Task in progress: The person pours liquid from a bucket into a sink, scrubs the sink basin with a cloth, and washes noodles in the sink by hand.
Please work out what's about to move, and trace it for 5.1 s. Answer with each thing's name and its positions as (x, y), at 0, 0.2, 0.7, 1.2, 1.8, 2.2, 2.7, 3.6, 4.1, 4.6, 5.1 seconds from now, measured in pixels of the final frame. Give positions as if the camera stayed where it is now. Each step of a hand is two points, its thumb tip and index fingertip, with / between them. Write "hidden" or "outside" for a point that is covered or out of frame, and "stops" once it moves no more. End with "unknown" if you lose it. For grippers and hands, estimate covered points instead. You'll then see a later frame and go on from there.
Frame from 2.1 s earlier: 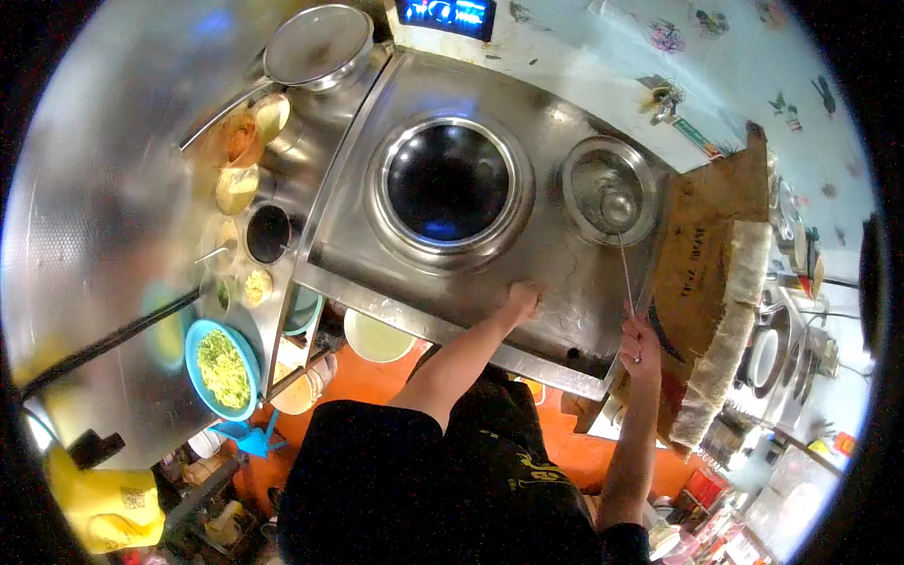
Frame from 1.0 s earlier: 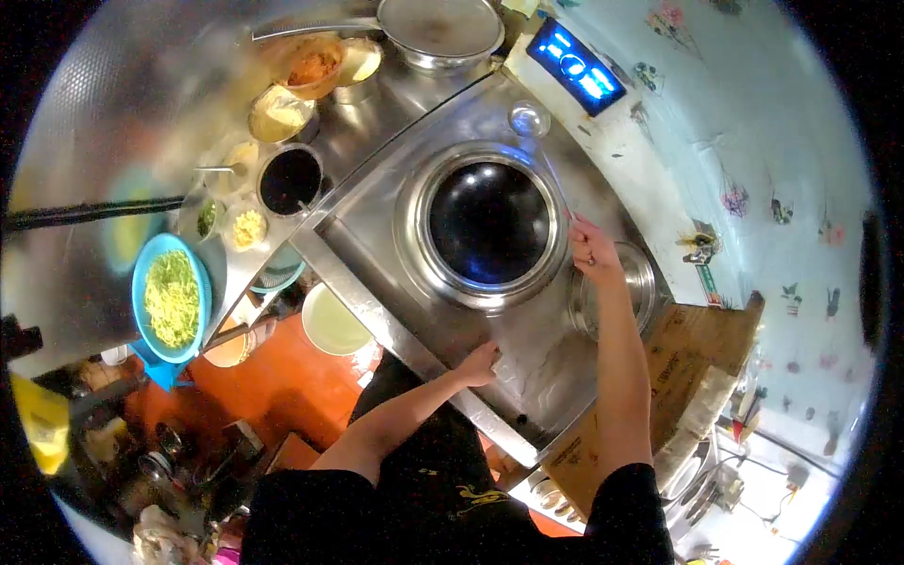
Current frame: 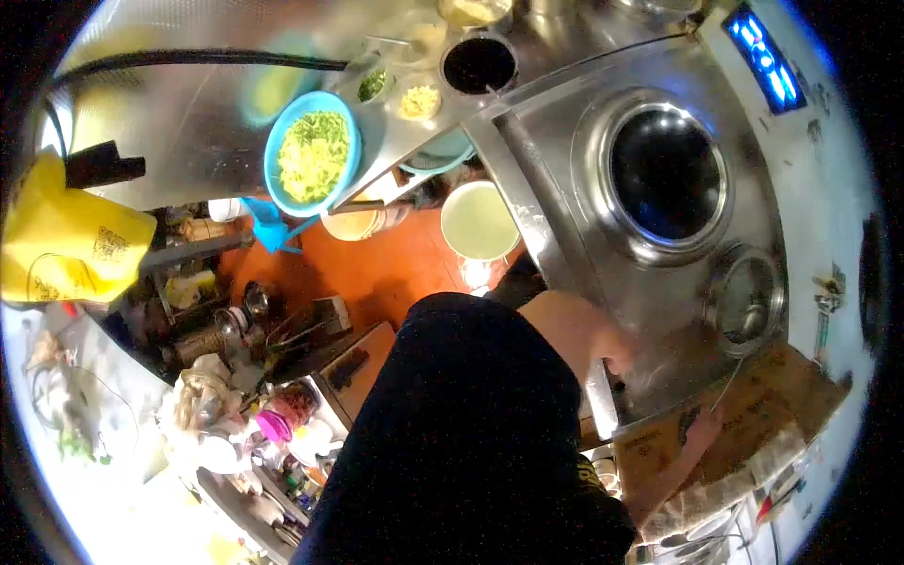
long-handled steel ladle: (746, 343) (734, 336) (745, 311) (754, 191) (672, 92) (617, 110) (566, 179) (658, 345) (728, 334) (718, 342) (734, 365)
grey-white cleaning cloth: (621, 325) (618, 330) (610, 342) (604, 333) (610, 320) (610, 323) (609, 324) (608, 325) (628, 309) (686, 322) (683, 323)
left hand: (637, 370)/(645, 361) (641, 380)/(651, 370) (605, 354)/(612, 341) (600, 345)/(610, 333) (607, 336)/(618, 318) (606, 336)/(619, 319) (609, 331)/(617, 318) (622, 324)/(619, 320) (643, 303)/(635, 307) (700, 310)/(702, 308) (695, 316)/(696, 319)
right hand: (709, 407)/(713, 395) (705, 411)/(708, 399) (733, 388)/(732, 372) (770, 272)/(763, 263) (708, 171)/(701, 159) (661, 208)/(651, 190) (604, 280)/(591, 260) (637, 461)/(634, 438) (690, 398)/(703, 391) (669, 433)/(675, 420) (677, 449)/(698, 441)

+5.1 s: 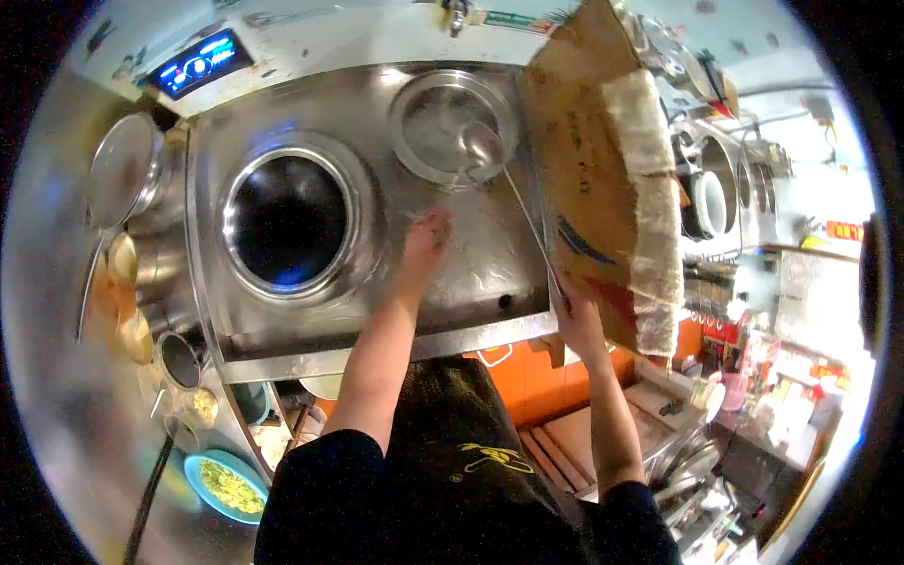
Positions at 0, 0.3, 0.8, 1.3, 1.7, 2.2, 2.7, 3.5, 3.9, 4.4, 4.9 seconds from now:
long-handled steel ladle: (503, 172) (491, 149) (479, 187) (504, 163) (474, 154) (466, 149) stops
grey-white cleaning cloth: (439, 230) (424, 253) (432, 240) (431, 238) (434, 263) hidden hidden (472, 288) (446, 303) (380, 429) (345, 426)
left hand: (436, 214)/(440, 212) (431, 240)/(434, 245) (425, 229)/(422, 222) (437, 227)/(436, 222) (439, 257)/(436, 246) (443, 248)/(455, 232) (473, 237)/(456, 226) (456, 301)/(450, 288) (426, 346)/(417, 325) (373, 468)/(357, 464) (337, 470)/(334, 468)
right hand: (559, 295)/(559, 265) (535, 246)/(535, 222) (545, 296)/(540, 275) (546, 255)/(546, 232) (521, 215)/(517, 198) (465, 255)/(458, 241) (490, 237)/(484, 238) (472, 301)/(469, 280) (457, 322)/(443, 313) (382, 456)/(368, 443) (330, 437)/(326, 427)

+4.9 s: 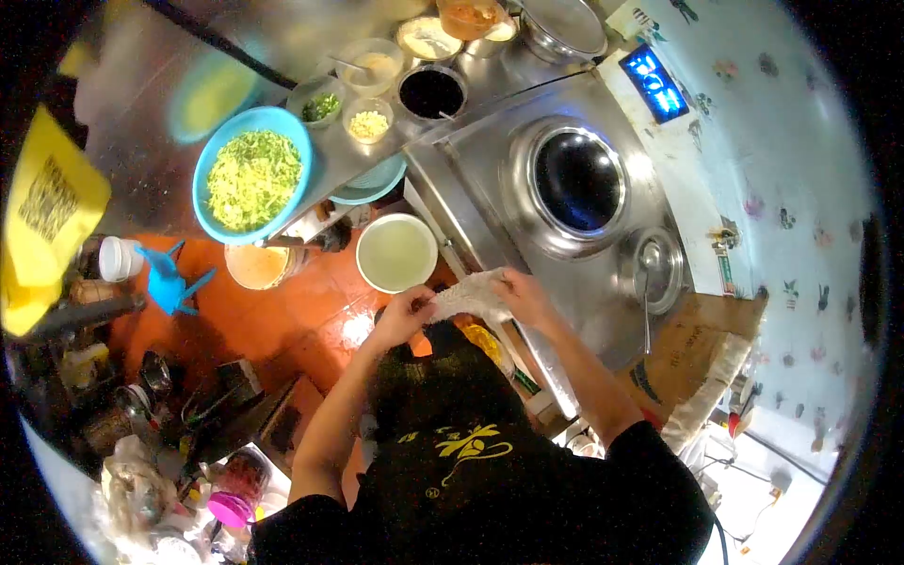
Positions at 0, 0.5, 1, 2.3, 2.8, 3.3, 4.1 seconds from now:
grey-white cleaning cloth: (468, 295) (446, 183) (458, 208) (458, 208) (458, 208) (458, 208) hidden
white bucket with orange and green label: (395, 253) (395, 253) (395, 253) (376, 257) (386, 271) (380, 316) (435, 494)
left hand: (433, 308)/(433, 303) (393, 295)/(394, 296) (360, 361)/(353, 359) (373, 394)/(354, 391) (383, 419)/(386, 417) (455, 482)/(463, 479) (512, 498)/(513, 490)
right hand: (495, 285)/(494, 277) (444, 208)/(437, 184) (421, 287)/(424, 268) (420, 267)/(403, 271) (404, 244)/(405, 250) (386, 316)/(394, 310) (431, 493)/(430, 489)

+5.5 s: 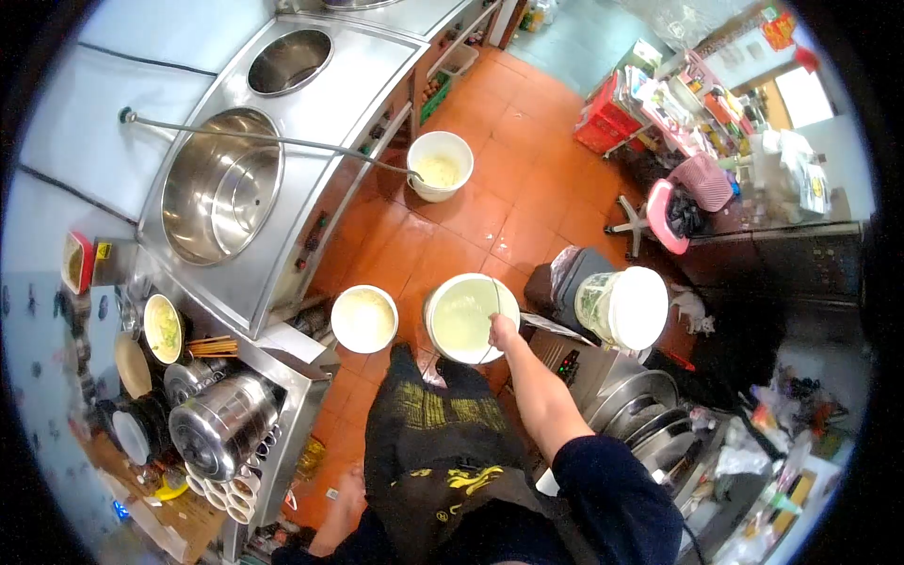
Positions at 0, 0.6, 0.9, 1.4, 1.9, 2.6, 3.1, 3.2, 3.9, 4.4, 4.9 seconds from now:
white bucket with orange and green label: (472, 319) (515, 211) (528, 189) (529, 183) (537, 184) (537, 189) (520, 176) (514, 173) (463, 155) (450, 153) (446, 156)
left hand: (360, 469)/(363, 472) (353, 304)/(351, 308) (380, 146)/(376, 139) (409, 80)/(394, 54) (428, 84)/(420, 58) (430, 87)/(424, 61) (423, 84)/(414, 61) (421, 85)/(411, 62) (413, 91)/(401, 72) (428, 146)/(416, 139) (464, 297)/(467, 300)
right hand: (492, 315)/(495, 321) (530, 190)/(533, 194) (545, 174)/(547, 176) (544, 164)/(542, 169) (547, 162)/(547, 167) (546, 165)/(545, 171) (533, 154)/(530, 157) (527, 150)/(524, 154) (477, 128)/(476, 129) (481, 185)/(481, 191) (383, 218)/(383, 219)

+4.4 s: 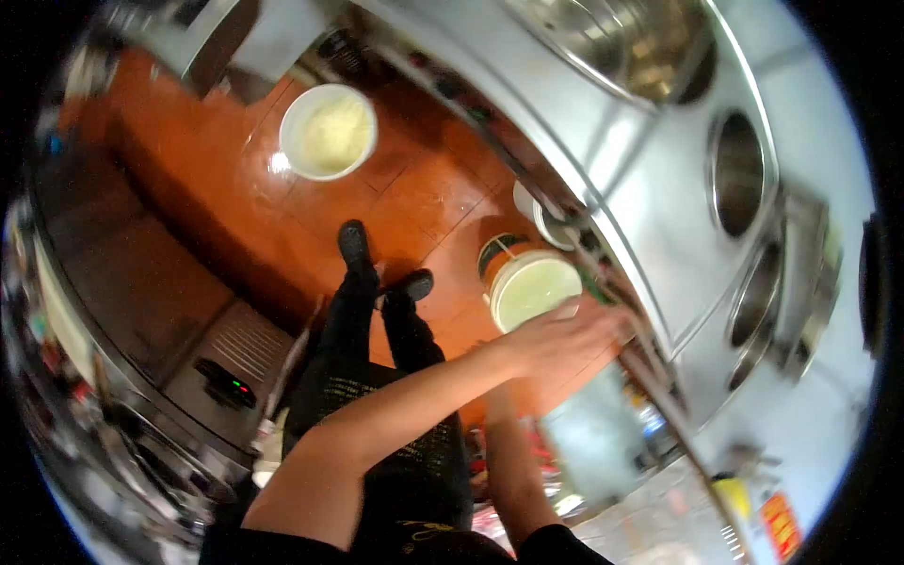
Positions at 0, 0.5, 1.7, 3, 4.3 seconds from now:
white bucket of noodles: (328, 131) (328, 131) (328, 131) (356, 128) (379, 91)
empty white bucket with handle: hidden (444, 104) (441, 113) (392, 235) (339, 231)
left hand: (575, 344)/(594, 329) (329, 287)/(326, 290) (322, 276)/(323, 277) (334, 163)/(325, 150) (345, 265)/(343, 265)
right hand: (482, 334)/(473, 330) (469, 185)/(468, 183) (475, 131)/(468, 128) (402, 284)/(406, 276) (364, 286)/(372, 272)

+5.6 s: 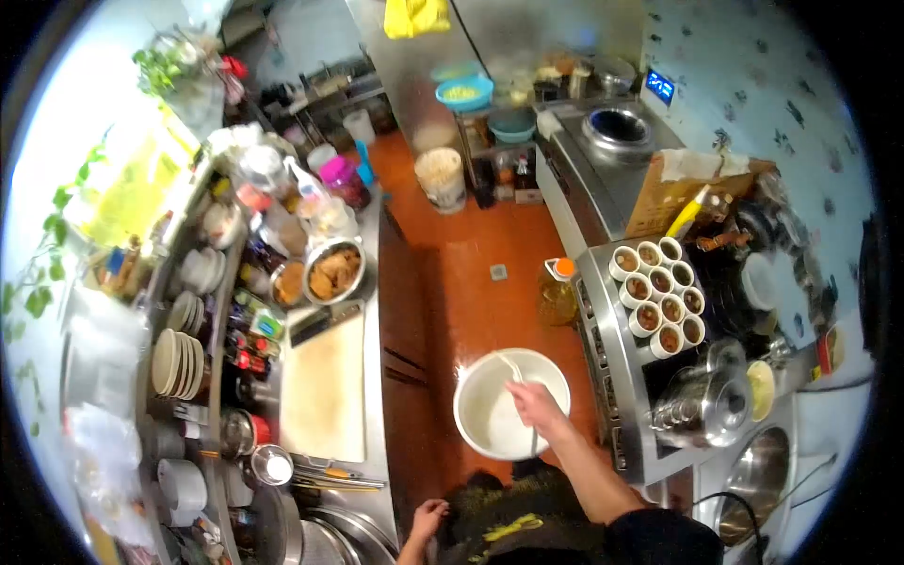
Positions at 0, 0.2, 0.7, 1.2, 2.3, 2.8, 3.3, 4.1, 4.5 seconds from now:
empty white bucket with handle: (511, 404) (492, 305) (449, 149) (396, 120) (336, 102) (344, 84) (357, 79) (364, 73) (346, 78)
left hand: (444, 503)/(445, 503) (421, 469)/(423, 471) (401, 294)/(403, 296) (386, 155)/(385, 157) (314, 135)/(316, 139) (306, 135)/(307, 138) (317, 120)/(318, 124) (346, 89)/(347, 94) (338, 92)/(339, 97)
right hand: (508, 384)/(519, 398) (495, 280)/(501, 293) (450, 135)/(456, 143) (402, 104)/(406, 106) (344, 87)/(346, 88) (349, 76)/(349, 78) (363, 75)/(362, 76) (360, 72)/(363, 77) (336, 68)/(340, 73)

